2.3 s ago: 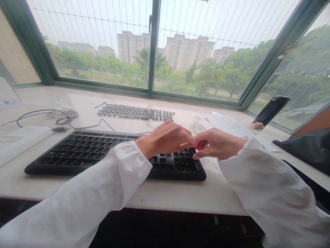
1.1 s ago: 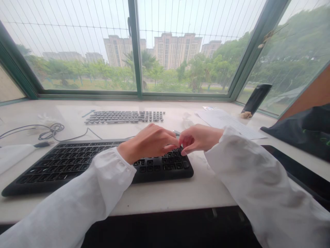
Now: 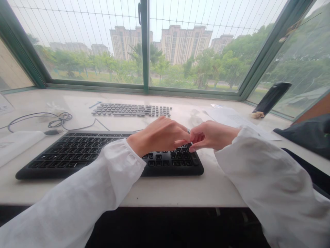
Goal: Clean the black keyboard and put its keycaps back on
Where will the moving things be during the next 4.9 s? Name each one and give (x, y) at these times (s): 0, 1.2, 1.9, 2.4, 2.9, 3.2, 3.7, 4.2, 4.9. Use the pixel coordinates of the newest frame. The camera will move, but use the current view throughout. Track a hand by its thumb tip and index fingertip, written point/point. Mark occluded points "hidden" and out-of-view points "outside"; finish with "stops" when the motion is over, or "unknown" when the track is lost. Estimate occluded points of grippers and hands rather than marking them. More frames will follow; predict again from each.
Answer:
long black keycap: (190, 141) (189, 144) (189, 145) (191, 149) (190, 148) (190, 149) (191, 149) (190, 145) (190, 148)
left hand: (184, 139)/(181, 145) (177, 141)/(189, 149) (175, 141)/(190, 150) (175, 141)/(189, 146) (176, 142)/(190, 148) (176, 142)/(190, 148) (176, 145)/(184, 151) (178, 146)/(179, 153) (170, 133)/(181, 135)
right hand: (190, 151)/(194, 147) (190, 153)/(189, 148) (187, 145)/(190, 139) (191, 146)/(195, 136) (190, 145)/(196, 137) (191, 146)/(196, 137) (190, 146)/(194, 140) (191, 151)/(195, 142) (187, 148)/(196, 134)

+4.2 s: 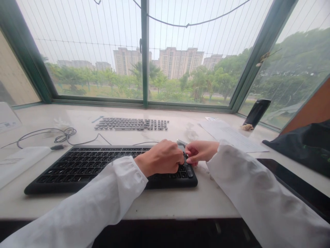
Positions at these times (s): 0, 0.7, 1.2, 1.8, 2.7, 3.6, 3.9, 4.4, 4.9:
small black keycap: hidden hidden hidden hidden hidden hidden hidden (169, 123) (170, 117)
left hand: (175, 159)/(175, 166) (167, 147)/(177, 149) (166, 145)/(176, 148) (166, 146)/(175, 148) (166, 144)/(174, 147) (148, 135)/(150, 136) (150, 136)/(151, 137) (152, 138)/(152, 138) (154, 134)/(154, 135)
right hand: (186, 164)/(190, 155) (183, 161)/(190, 147) (183, 162)/(191, 147) (184, 162)/(192, 146) (184, 163)/(191, 148) (187, 133)/(192, 134) (179, 120)/(182, 119) (167, 122)/(168, 120) (170, 118)/(170, 117)

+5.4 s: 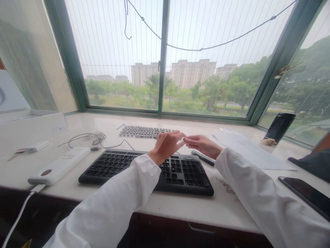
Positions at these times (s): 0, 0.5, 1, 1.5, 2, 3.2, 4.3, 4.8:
white cleaning wipe: (206, 145) (208, 146) (192, 141) (195, 142) (191, 142) (189, 141) (189, 140) (190, 139)
right hand: (185, 140)/(181, 142) (206, 142)/(204, 141) (188, 140)/(185, 136) (187, 141)/(186, 139) (187, 136)/(182, 140) (188, 138)/(191, 147) (189, 135)/(186, 142) (189, 134)/(186, 139)

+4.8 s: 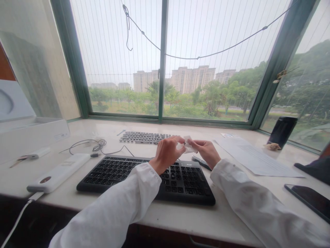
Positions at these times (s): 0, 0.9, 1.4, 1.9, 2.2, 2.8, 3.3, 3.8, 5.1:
small black keycap: (185, 145) hidden hidden hidden hidden (186, 144) (186, 147) (188, 146) (190, 151)
white cleaning wipe: (189, 145) (188, 149) (190, 145) (189, 144) (190, 146) (195, 142) (200, 151) stops
left hand: (183, 147)/(184, 143) (184, 145)/(185, 142) (186, 145)/(186, 142) (187, 144)/(186, 142) (190, 146)/(186, 143) (185, 147)/(186, 144) (185, 149)/(187, 146) (187, 149)/(190, 142) (189, 153)/(188, 151)
right hand: (188, 140)/(186, 145) (187, 143)/(184, 147) (190, 138)/(184, 143) (190, 139)/(183, 141) (188, 140)/(184, 147) (195, 136)/(197, 144) (190, 145)/(190, 148) (190, 149)/(187, 143) (191, 149)/(189, 150)

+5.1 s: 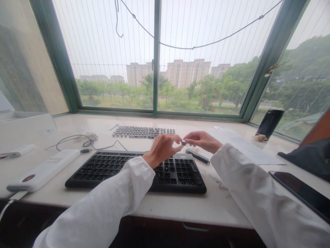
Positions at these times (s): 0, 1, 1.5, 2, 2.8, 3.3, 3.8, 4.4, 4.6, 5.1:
small black keycap: (184, 143) (192, 159) stops
left hand: (182, 145)/(182, 144) (183, 150)/(183, 152) (183, 150)/(183, 152) (183, 150)/(182, 152) (183, 150)/(182, 152) (183, 150)/(182, 152) (182, 150)/(182, 152) (185, 150)/(183, 152) (184, 150)/(183, 151) (189, 159)/(190, 159)
right hand: (185, 142)/(183, 142) (192, 162)/(193, 161) (191, 162)/(192, 161) (190, 161)/(193, 161) (189, 162)/(193, 161) (190, 163)/(191, 160) (189, 162)/(196, 158) (189, 163)/(193, 156) (189, 163)/(193, 157) (192, 161)/(189, 159)

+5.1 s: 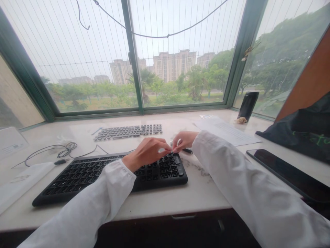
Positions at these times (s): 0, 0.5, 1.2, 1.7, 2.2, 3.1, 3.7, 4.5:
left hand: (170, 152)/(172, 152) (172, 156)/(174, 158) (167, 156)/(171, 160) (168, 156)/(170, 159) (167, 155)/(174, 156) (176, 152)/(176, 152) (175, 154)/(174, 154) (174, 153)/(169, 158)

